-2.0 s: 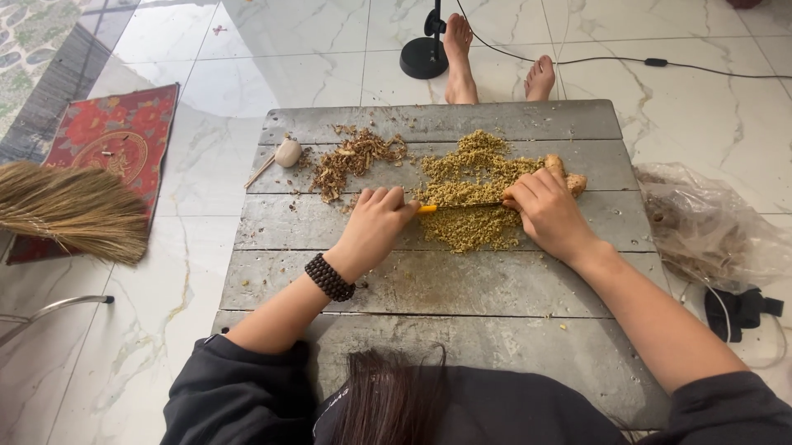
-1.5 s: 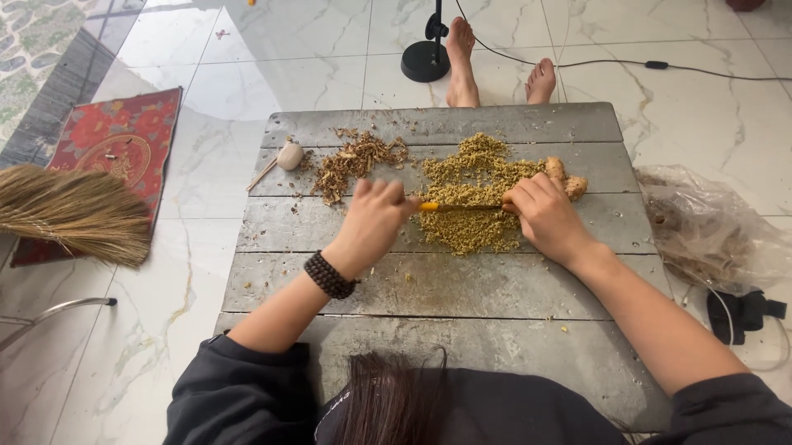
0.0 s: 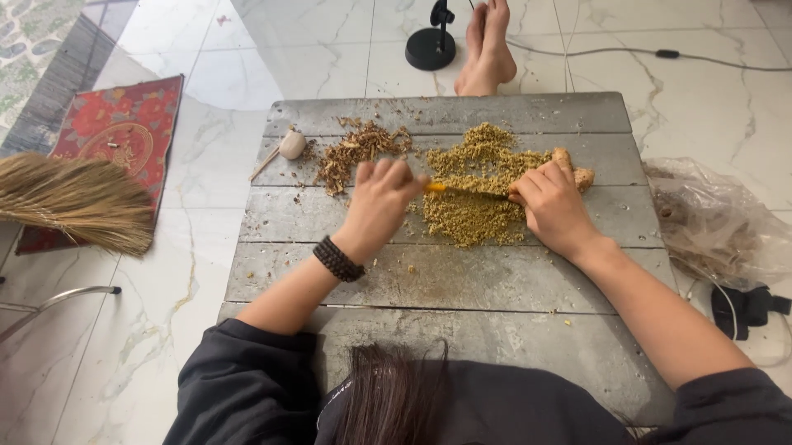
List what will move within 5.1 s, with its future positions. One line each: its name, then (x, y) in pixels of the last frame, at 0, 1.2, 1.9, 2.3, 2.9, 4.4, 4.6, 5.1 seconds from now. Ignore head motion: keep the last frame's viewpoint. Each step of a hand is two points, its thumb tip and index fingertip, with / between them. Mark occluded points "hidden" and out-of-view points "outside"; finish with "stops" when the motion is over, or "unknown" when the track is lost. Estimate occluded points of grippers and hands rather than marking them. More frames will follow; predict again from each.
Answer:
left hand: (409, 184)/(421, 184) (407, 189)/(424, 181) (407, 193)/(428, 185) (410, 191)/(422, 182) (436, 186)/(452, 181) (424, 192)/(420, 184) (425, 182)/(425, 176) (427, 170)/(429, 168)

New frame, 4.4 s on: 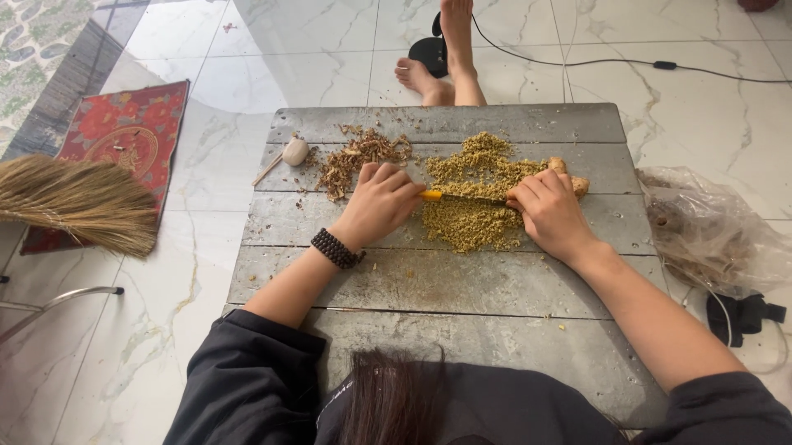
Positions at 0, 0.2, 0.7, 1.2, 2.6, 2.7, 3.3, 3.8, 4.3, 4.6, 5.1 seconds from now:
yellow-handled knife: (457, 198) (458, 193) (461, 182) (462, 191) (460, 196) (462, 194) (459, 193) (456, 199) (461, 205) stops
left hand: (424, 198)/(420, 189) (425, 187)/(425, 181) (427, 175)/(428, 174) (427, 192)/(426, 186) (420, 189)/(428, 189) (421, 184)/(431, 182) (423, 182)/(427, 185) (417, 198)/(421, 196) (420, 208)/(420, 205) stops

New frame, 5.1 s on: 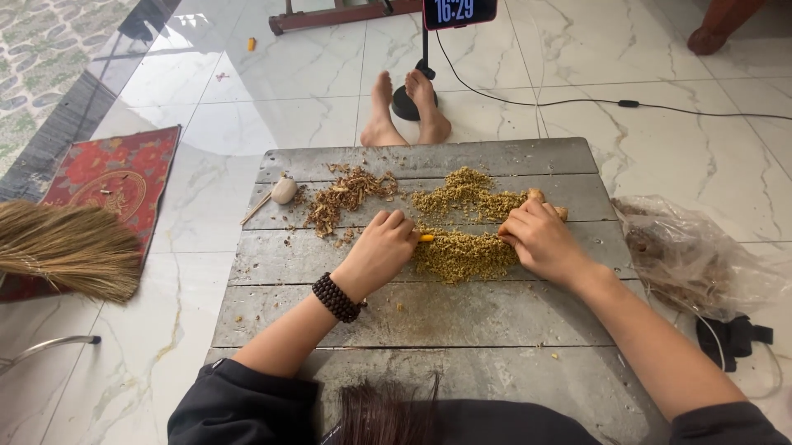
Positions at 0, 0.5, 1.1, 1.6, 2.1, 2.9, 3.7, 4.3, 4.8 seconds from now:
yellow-handled knife: (449, 237) (449, 237) (450, 226) (454, 232) (455, 228) (455, 244) (464, 250) (457, 254) (457, 258)
left hand: (411, 240)/(409, 239) (409, 241)/(410, 239) (409, 225)/(414, 227) (412, 228)/(422, 227) (408, 223)/(419, 223) (411, 254)/(415, 248) (429, 270)/(444, 257) (417, 277)/(437, 255) (413, 290)/(420, 277)

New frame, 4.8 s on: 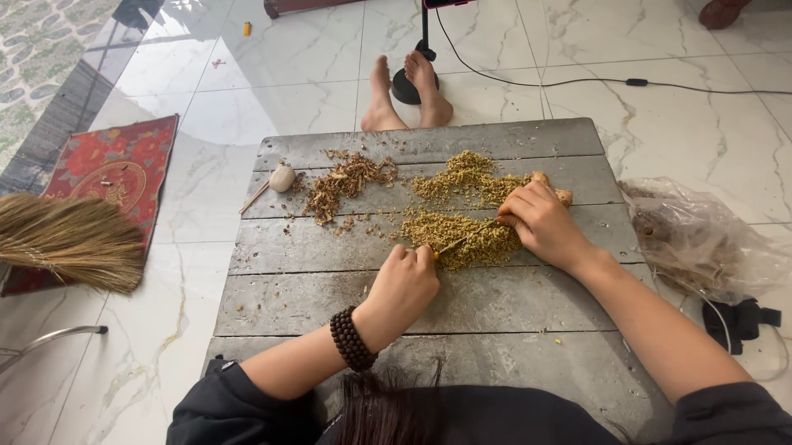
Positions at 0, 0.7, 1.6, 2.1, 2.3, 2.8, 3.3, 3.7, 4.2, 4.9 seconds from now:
yellow-handled knife: (455, 244) (456, 242) (451, 235) (452, 228) (451, 238) (448, 223) (448, 210) (450, 216) (451, 221) (445, 215)
left hand: (411, 277)/(418, 264) (413, 260)/(422, 248) (417, 253)/(418, 240) (414, 241)/(417, 231) (418, 256)/(417, 251) (411, 231)/(415, 222) (411, 217)/(414, 212) (415, 225)/(416, 221) (413, 227)/(418, 224) (407, 221)/(411, 218)

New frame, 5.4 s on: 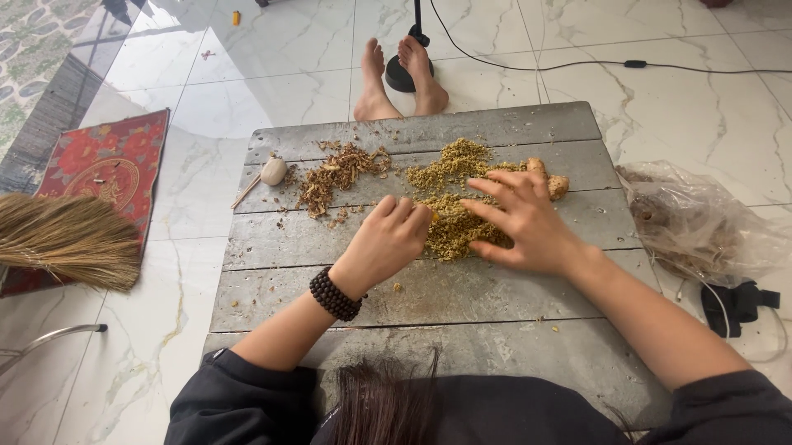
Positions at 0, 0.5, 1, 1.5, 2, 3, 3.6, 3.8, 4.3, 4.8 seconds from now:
yellow-handled knife: (445, 213) (451, 217) (422, 193) (446, 212) (437, 210) (472, 199) (445, 192) (444, 196) (396, 114) (460, 200)
left hand: (413, 218)/(417, 217) (413, 223)/(421, 221) (384, 204)/(386, 201) (424, 223)/(428, 211) (396, 211)/(407, 208) (424, 218)/(444, 202) (399, 207)/(420, 194) (397, 202)/(417, 196) (329, 175)/(344, 145) (417, 213)/(436, 197)
right hand: (470, 241)/(463, 204) (462, 250)/(460, 204) (470, 246)/(474, 207) (453, 255)/(446, 206) (459, 245)/(472, 180) (560, 172)/(499, 169) (486, 213)/(489, 202) (504, 195)/(505, 182) (531, 167)/(524, 165) (530, 177)/(516, 164)

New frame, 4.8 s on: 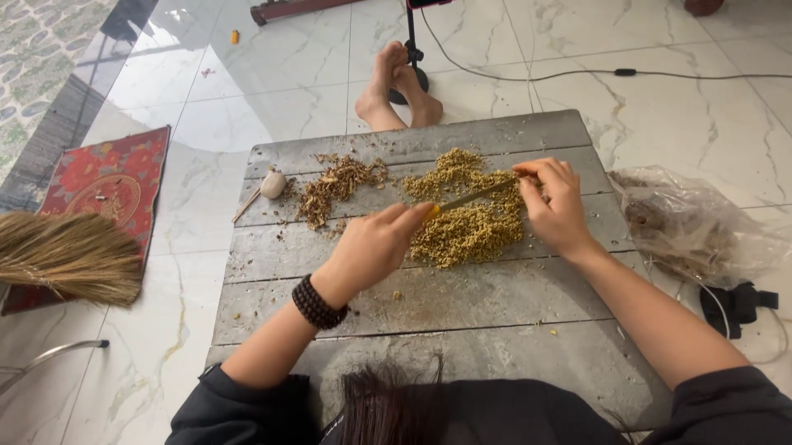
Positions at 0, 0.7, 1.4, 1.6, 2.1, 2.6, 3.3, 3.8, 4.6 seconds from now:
yellow-handled knife: (454, 204) (413, 190) (402, 189) (374, 153) (360, 140) (410, 202) (433, 214) (432, 218) (430, 226)
left hand: (413, 218)/(431, 202) (380, 202)/(389, 191) (369, 200)/(379, 190) (339, 176)/(354, 161) (327, 166)/(336, 150) (375, 211)/(392, 204) (387, 225)/(408, 222) (386, 229)/(408, 228) (392, 238)/(402, 235)
right hand: (523, 179)/(509, 167) (507, 188)/(501, 179) (503, 188)/(496, 181) (512, 182)/(520, 152) (563, 156)/(549, 144) (512, 179)/(507, 177) (489, 206)/(492, 201) (487, 207)/(492, 205) (487, 207)/(492, 207)

